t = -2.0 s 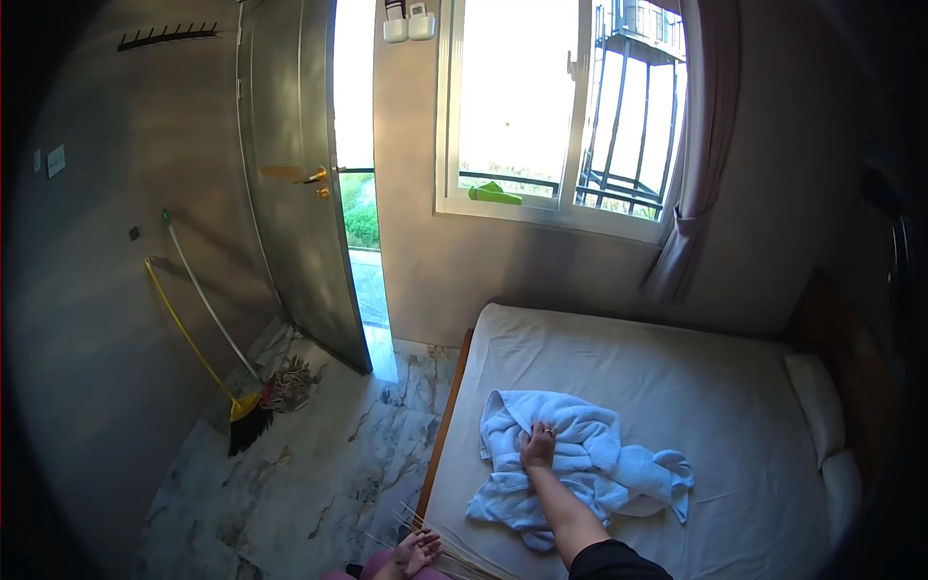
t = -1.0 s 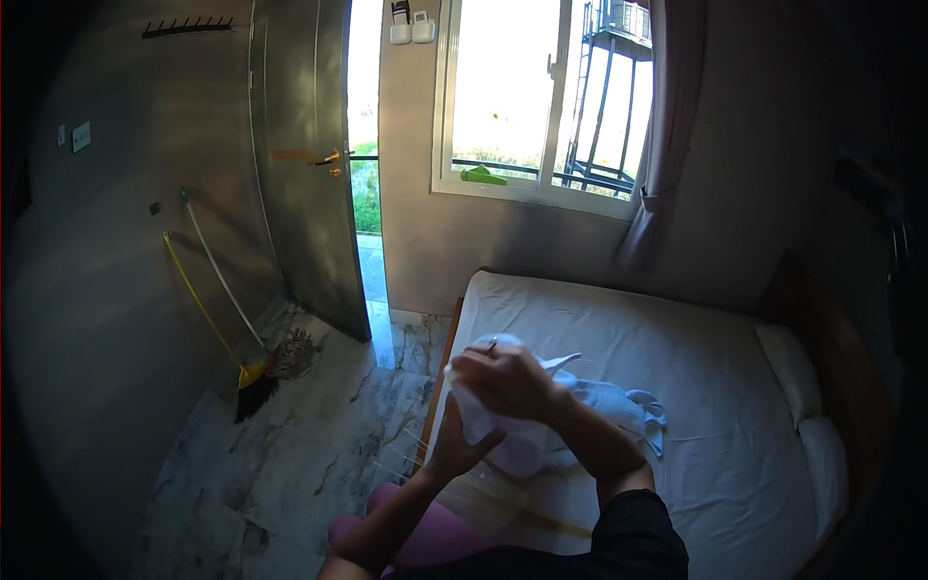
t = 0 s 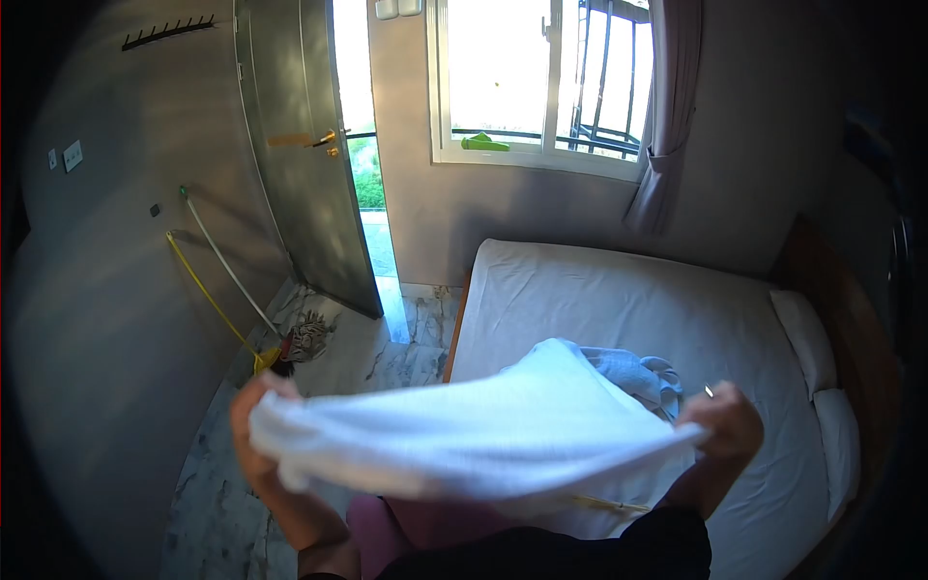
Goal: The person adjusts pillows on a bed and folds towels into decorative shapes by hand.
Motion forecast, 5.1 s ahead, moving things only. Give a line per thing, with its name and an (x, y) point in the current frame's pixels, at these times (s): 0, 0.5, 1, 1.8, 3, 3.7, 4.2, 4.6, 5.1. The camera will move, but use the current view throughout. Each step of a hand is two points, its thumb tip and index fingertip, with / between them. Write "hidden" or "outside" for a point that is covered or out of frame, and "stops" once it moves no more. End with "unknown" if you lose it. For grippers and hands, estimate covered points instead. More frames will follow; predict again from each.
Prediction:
left hand: (284, 425)/(287, 410) (339, 395)/(371, 391) (385, 471)/(394, 473) (394, 459)/(395, 457) (329, 441)/(334, 443) (322, 449)/(327, 447) (321, 448)/(328, 447) (329, 446)/(314, 431) (347, 466)/(349, 462)
right hand: (675, 450)/(683, 428) (668, 372)/(647, 375) (575, 479)/(566, 479) (559, 460)/(555, 465) (606, 399)/(600, 398) (608, 405)/(605, 401) (607, 405)/(602, 403) (587, 397)/(585, 393) (575, 429)/(576, 427)

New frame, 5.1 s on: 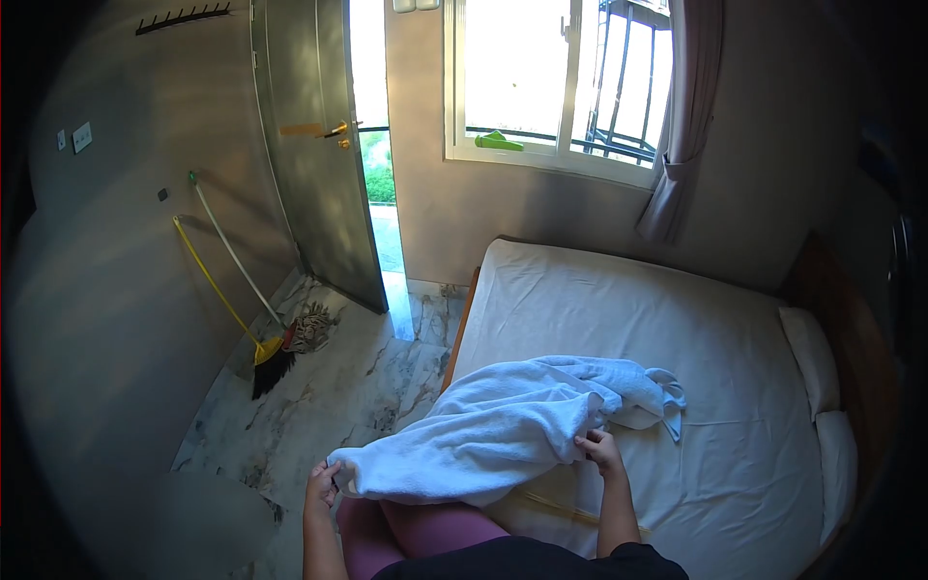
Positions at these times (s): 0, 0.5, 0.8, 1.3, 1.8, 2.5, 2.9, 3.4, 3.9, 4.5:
white towel: (476, 442) (467, 441) (468, 427) (486, 470) (519, 451) (546, 425) (544, 423) (545, 423) (492, 468) (498, 474)
left hand: (339, 463)/(341, 458) (294, 430)/(297, 431) (155, 436)/(153, 417) (225, 413)/(220, 392) (462, 467)/(465, 458) (462, 487)/(461, 477) (455, 493)/(450, 483) (455, 507)/(446, 498) (446, 507)/(432, 497) (433, 461)/(432, 464)
right hand: (575, 439)/(575, 437) (614, 394)/(611, 398) (748, 386)/(743, 372) (721, 370)/(713, 375) (478, 476)/(473, 450) (473, 476)/(465, 466) (472, 485)/(473, 479) (500, 464)/(505, 454) (564, 422)/(578, 417) (573, 432)/(590, 428)

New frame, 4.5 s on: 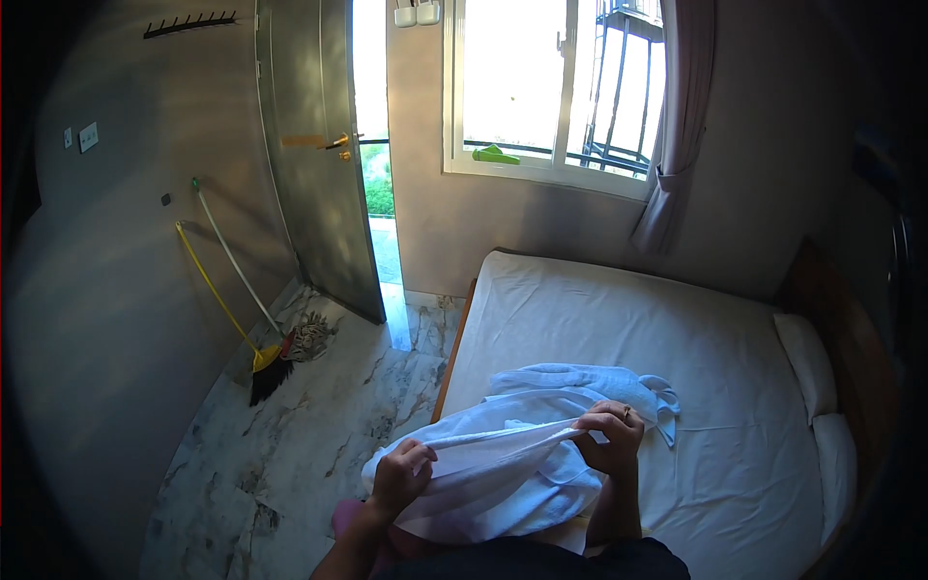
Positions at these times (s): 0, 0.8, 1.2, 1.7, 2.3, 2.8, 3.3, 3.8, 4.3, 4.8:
white towel: (493, 471) (495, 468) (500, 466) (510, 457) (487, 413) (556, 353) (544, 382) (537, 393) (544, 400) (541, 408)
left hand: (430, 460)/(429, 464) (419, 473)/(414, 469) (410, 480)/(403, 473) (391, 459)/(389, 453) (347, 350)/(351, 343) (373, 315)/(373, 307) (376, 354)/(374, 348) (373, 371)/(370, 369) (375, 379)/(372, 374) (365, 386)/(361, 382)
right hand: (565, 428)/(581, 424) (618, 391)/(625, 392) (641, 386)/(646, 389) (685, 373)/(687, 372) (616, 345)/(620, 342) (749, 293)/(752, 286) (718, 307)/(725, 300) (710, 325)/(712, 321) (730, 336)/(740, 348) (721, 351)/(708, 347)

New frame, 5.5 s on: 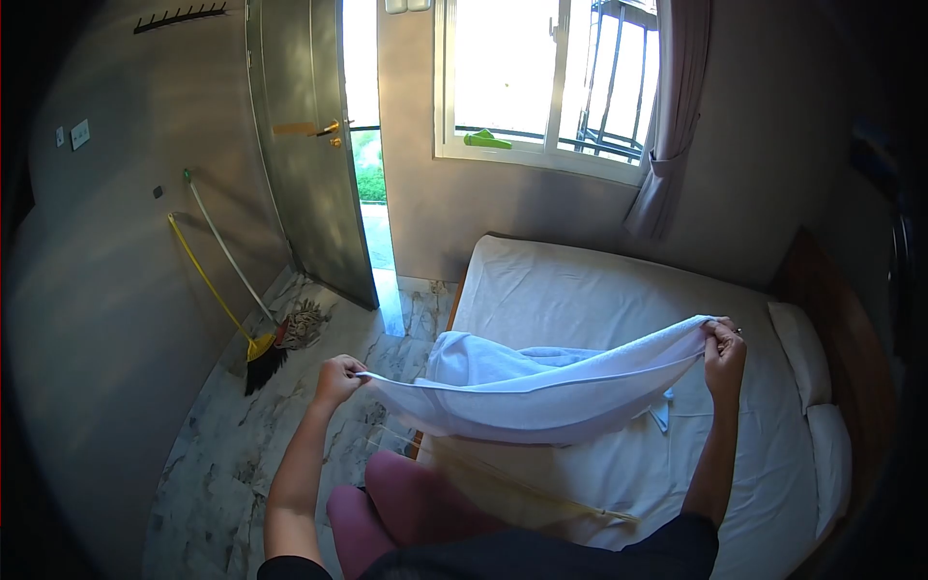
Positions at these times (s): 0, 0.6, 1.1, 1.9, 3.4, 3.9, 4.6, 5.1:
white towel: (536, 399) (543, 405) (545, 404) (535, 423) (520, 410) (519, 395) (490, 412) (496, 431)
left hand: (369, 379)/(364, 375) (451, 437)/(448, 432) (456, 423)/(453, 423) (456, 429)/(448, 426) (416, 394)/(421, 388) (416, 376)/(419, 370) (392, 410)/(396, 409) (438, 456)/(440, 453)
right hand: (713, 334)/(705, 325) (709, 348)/(703, 341) (701, 363)/(696, 347) (691, 420)/(701, 416) (649, 405)/(648, 400) (666, 371)/(664, 370) (681, 367)/(677, 362) (660, 419)/(662, 419)

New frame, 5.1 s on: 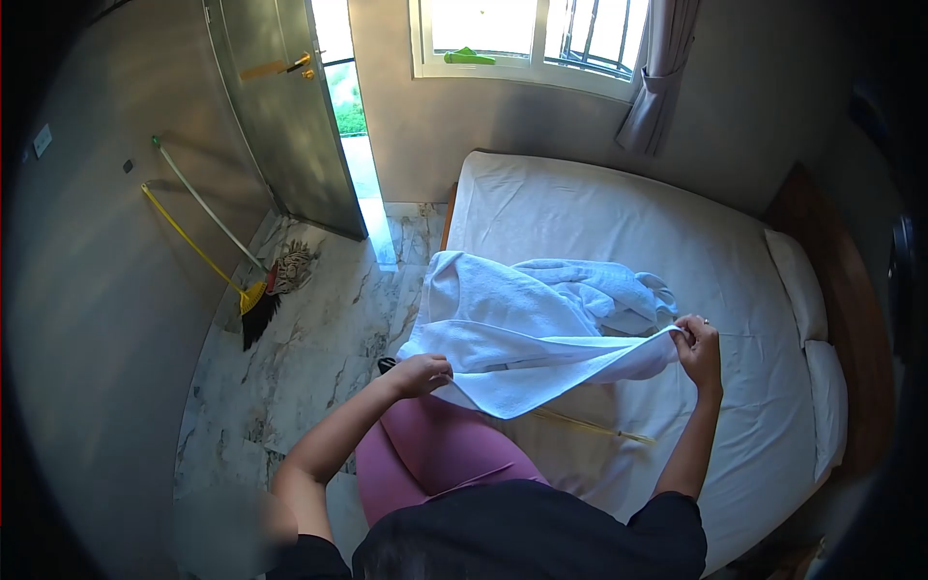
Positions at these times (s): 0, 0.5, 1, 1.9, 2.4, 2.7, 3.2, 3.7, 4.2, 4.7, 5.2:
white towel: (508, 348) (514, 334) (520, 336) (526, 247) (513, 327) (518, 340) (561, 207) (595, 233) (561, 282) (570, 277) (576, 264)
thin straw hand broom: (580, 423) (580, 423) (580, 423) (580, 423) (580, 423) (580, 423) (580, 423) (580, 423) (580, 423) (584, 401) (694, 423)
left hand: (447, 381)/(449, 377) (427, 342)/(423, 345) (426, 331)/(424, 332) (259, 106)/(262, 106) (207, 248)/(208, 249) (238, 249)/(235, 251) (385, 75)/(387, 69) (345, 196)/(343, 190) (554, 384)/(567, 368) (518, 318)/(522, 330) (475, 251)/(485, 267)
right hand: (677, 330)/(680, 331) (683, 330)/(679, 328) (679, 331)/(678, 330) (716, 249)/(736, 253) (765, 321)/(769, 312) (732, 343)/(736, 329) (778, 208)/(777, 199) (731, 355)/(733, 349) (571, 379)/(571, 365) (596, 418)/(603, 404) (701, 470)/(703, 472)

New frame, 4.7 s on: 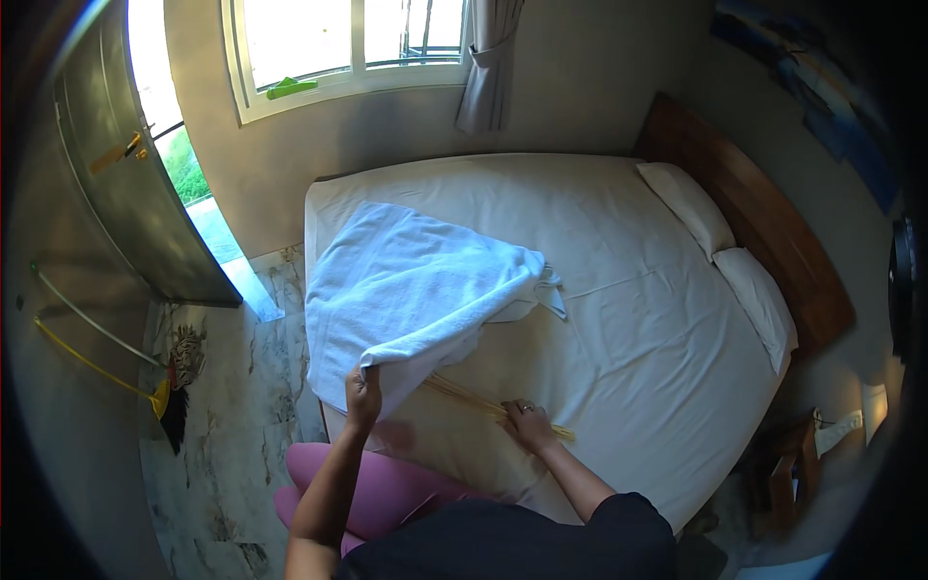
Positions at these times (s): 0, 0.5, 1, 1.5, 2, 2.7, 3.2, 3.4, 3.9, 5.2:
white towel: (413, 297) (406, 287) (408, 301) (377, 310) (389, 327) (420, 240) (426, 371) (428, 384) (438, 390) (433, 381)
thin straw hand broom: (486, 406) (618, 380) (574, 276) (475, 242) stops
left hand: (370, 359)/(383, 368) (295, 313)/(314, 323) (416, 384)/(412, 379) (436, 386)/(427, 377) (355, 385)/(354, 379) (238, 262)/(234, 246) (264, 455)/(263, 447) (286, 466)/(285, 460) (389, 433)/(360, 429) (377, 398)/(368, 392)
right hand: (504, 419)/(506, 404) (644, 422)/(648, 423) (600, 343)/(605, 339) (452, 392)/(438, 371) (504, 382)/(501, 376) (646, 188)/(636, 179) (629, 400)/(623, 403) (600, 400)/(595, 404) (391, 453)/(395, 436) (510, 379)/(520, 377)

